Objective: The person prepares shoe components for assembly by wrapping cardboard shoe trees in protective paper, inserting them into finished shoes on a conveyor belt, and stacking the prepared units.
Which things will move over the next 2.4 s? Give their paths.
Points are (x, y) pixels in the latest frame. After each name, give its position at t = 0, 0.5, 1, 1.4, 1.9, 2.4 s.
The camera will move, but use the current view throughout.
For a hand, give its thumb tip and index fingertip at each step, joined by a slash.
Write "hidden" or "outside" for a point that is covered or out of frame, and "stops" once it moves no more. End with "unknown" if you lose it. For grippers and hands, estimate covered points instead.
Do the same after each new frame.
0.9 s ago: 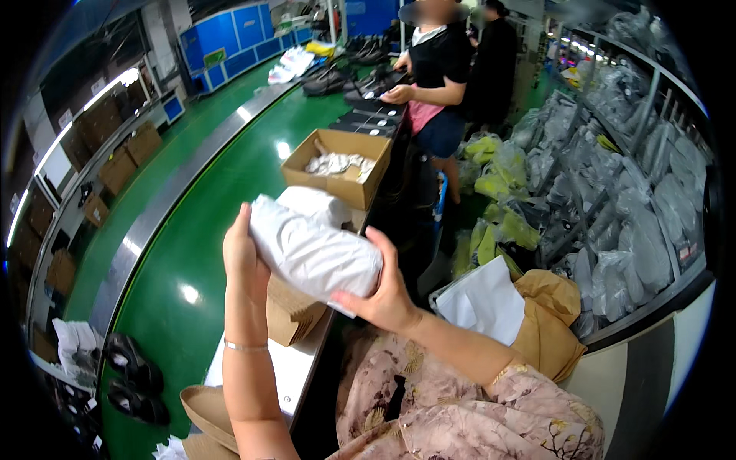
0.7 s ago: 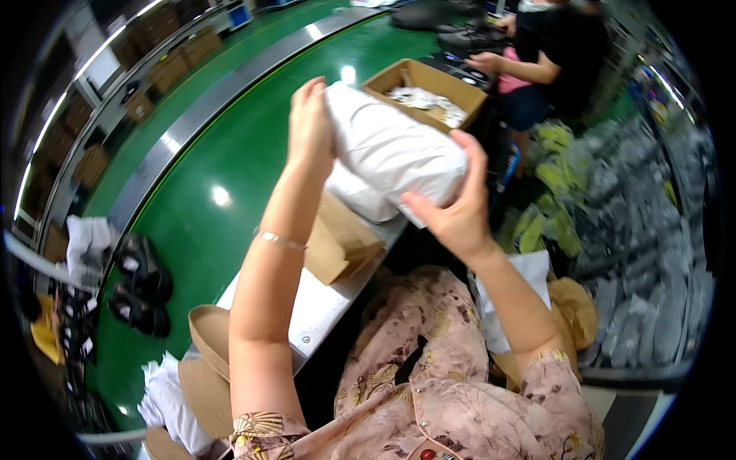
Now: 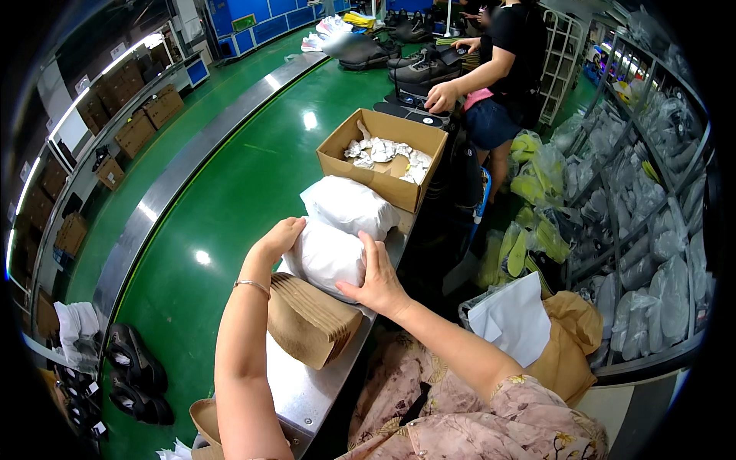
left hand: (306, 220)/(302, 225) (213, 215)/(203, 210) (277, 286)/(283, 286) (296, 344)/(279, 332) (230, 445)/(209, 433) (236, 435)/(215, 421)
right hand: (342, 284)/(363, 233) (361, 270)/(377, 229) (309, 322)/(306, 304) (310, 321)/(299, 303) (224, 428)/(231, 427) (218, 415)/(227, 415)

